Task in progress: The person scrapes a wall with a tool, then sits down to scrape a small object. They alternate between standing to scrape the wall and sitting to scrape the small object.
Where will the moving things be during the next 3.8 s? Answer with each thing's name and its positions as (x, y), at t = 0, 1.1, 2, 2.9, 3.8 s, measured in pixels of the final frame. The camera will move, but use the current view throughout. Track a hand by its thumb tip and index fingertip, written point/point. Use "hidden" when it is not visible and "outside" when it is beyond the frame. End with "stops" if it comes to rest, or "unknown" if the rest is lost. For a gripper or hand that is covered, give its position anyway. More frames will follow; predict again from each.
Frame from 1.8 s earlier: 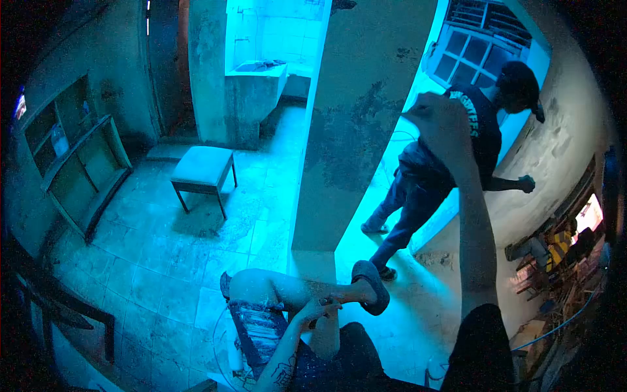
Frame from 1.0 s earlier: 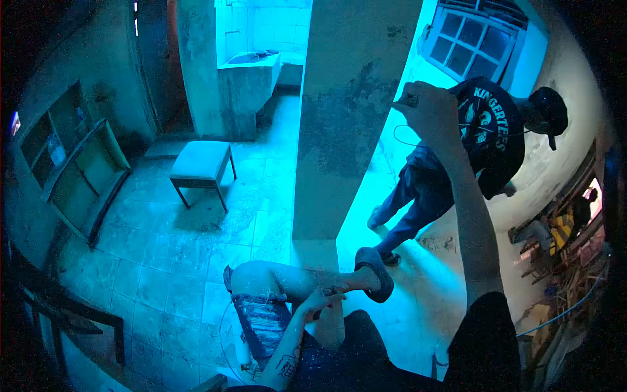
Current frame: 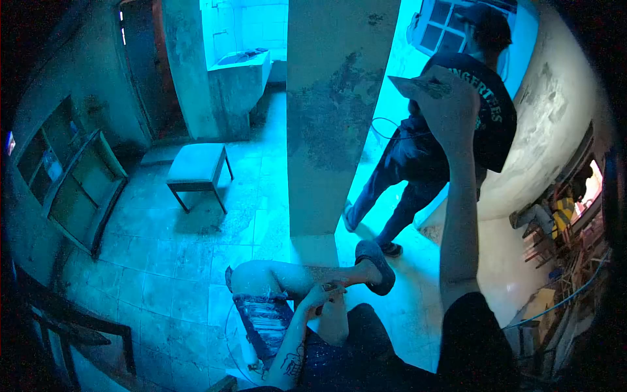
flat metal scraper blade: (409, 87) (399, 94) (369, 182) hidden hidden
left hand: (344, 290)/(345, 287) (345, 290)/(345, 286) (343, 292)/(343, 288) (339, 302)/(340, 298) (338, 300)/(339, 297)
right hand: (402, 90)/(416, 90) (393, 93)/(408, 97) (361, 184)/(379, 184) (332, 319)/(334, 317) (325, 314)/(328, 313)

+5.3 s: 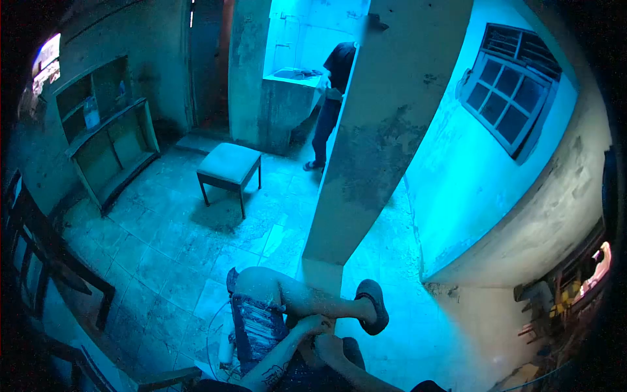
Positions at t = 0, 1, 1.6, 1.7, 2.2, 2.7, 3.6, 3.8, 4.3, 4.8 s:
flat metal scraper blade: hidden (450, 127) (446, 124) (435, 131) (438, 133) (418, 140) (433, 136) (423, 147) (419, 153) (435, 148)
right hand: (316, 340)/(319, 341) (448, 128)/(453, 127) (441, 123)/(451, 121) (431, 128)/(442, 129) (432, 133)/(443, 129) (421, 138)/(427, 133) (417, 141)/(426, 135) (416, 146)/(425, 144) (416, 152)/(427, 153) (432, 147)/(442, 149)

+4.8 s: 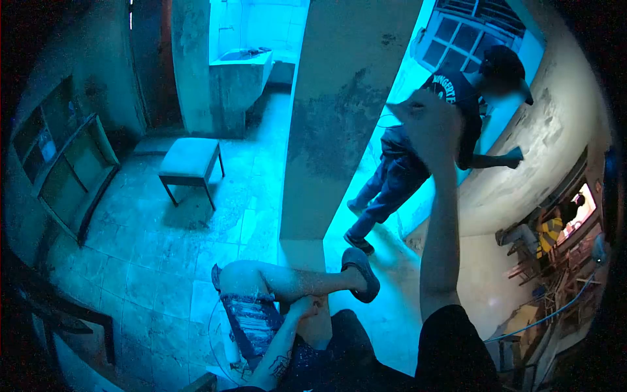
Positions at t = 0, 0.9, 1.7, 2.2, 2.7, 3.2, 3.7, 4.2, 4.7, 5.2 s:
flat metal scraper blade: (400, 109) (397, 105) (402, 108) (375, 114) (368, 114) (346, 270) (337, 313) (328, 287) (404, 97) (369, 40)
left hand: (315, 311)/(319, 304) (319, 310)/(321, 305) (321, 309)/(324, 306) (317, 314)/(319, 311) (318, 311)/(320, 309) (336, 303)/(337, 296) (327, 305)/(326, 301) (320, 294)/(317, 288) (322, 296)/(324, 292) (320, 294)/(324, 292)
right hand: (396, 108)/(407, 110) (381, 106)/(392, 105) (400, 108)/(412, 109) (373, 112)/(382, 110) (365, 112)/(377, 109) (343, 286)/(340, 271) (342, 308)/(338, 307) (336, 288)/(341, 285) (405, 102)/(408, 93) (374, 44)/(368, 33)

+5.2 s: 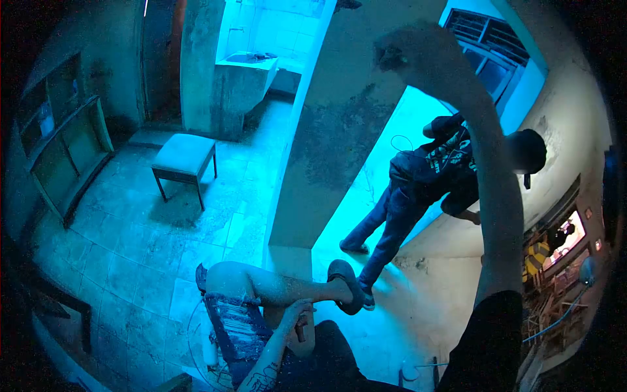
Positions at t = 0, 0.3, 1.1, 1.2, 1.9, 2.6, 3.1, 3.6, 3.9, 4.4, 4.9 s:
flat metal scraper blade: (387, 59) (378, 56) (379, 66) (380, 77) (378, 75) (379, 71) (373, 136) (326, 297) (324, 312) stops
left hand: (307, 302)/(311, 300) (306, 305)/(309, 302) (310, 304)/(313, 301) (307, 303)/(310, 299) (308, 305)/(312, 304) (310, 303)/(314, 302) (308, 303)/(313, 300) (310, 304)/(316, 305) (309, 307)/(313, 308) (307, 310)/(310, 313) (306, 310)/(309, 313)
right hand: (391, 63)/(386, 52) (386, 62)/(383, 54) (380, 62)/(381, 63) (384, 70)/(383, 70) (382, 68)/(385, 69) (384, 72)/(383, 66) (373, 136)/(375, 135) (338, 296)/(334, 293) (331, 304)/(322, 301) (332, 308)/(322, 306) (422, 270)/(395, 249)

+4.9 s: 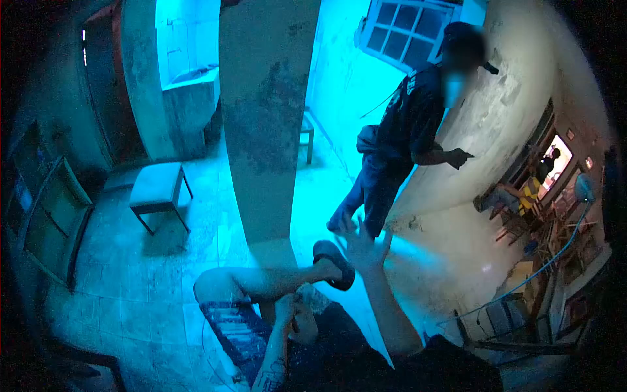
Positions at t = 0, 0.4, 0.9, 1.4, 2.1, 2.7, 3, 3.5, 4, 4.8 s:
flat metal scraper blade: (312, 298) (312, 298) (312, 298) (304, 289) (313, 137) (289, 34) (289, 35) (286, 50) (287, 22) (286, 37)
right hand: (393, 227)/(359, 213) (409, 191)/(362, 161) (339, 244)/(330, 240) (314, 287)/(309, 286) (318, 135)/(317, 124) (303, 33)/(298, 24) (301, 41)/(293, 26) (293, 49)/(288, 36) (292, 43)/(287, 21) (294, 50)/(288, 31)

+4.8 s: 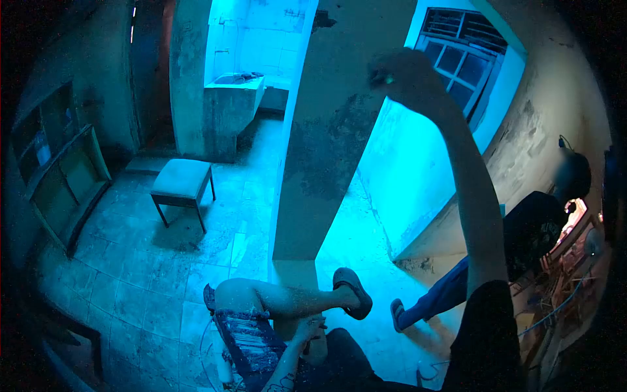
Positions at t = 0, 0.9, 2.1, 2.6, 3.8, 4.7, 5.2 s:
flat metal scraper blade: (379, 78) (381, 79) (359, 109) (360, 106) (389, 64) (382, 84) (386, 71)
right hand: (379, 91)/(376, 71) (375, 89)/(374, 78) (364, 107)/(362, 97) (362, 110)/(361, 100) (386, 79)/(385, 67) (382, 90)/(383, 77) (382, 82)/(383, 67)

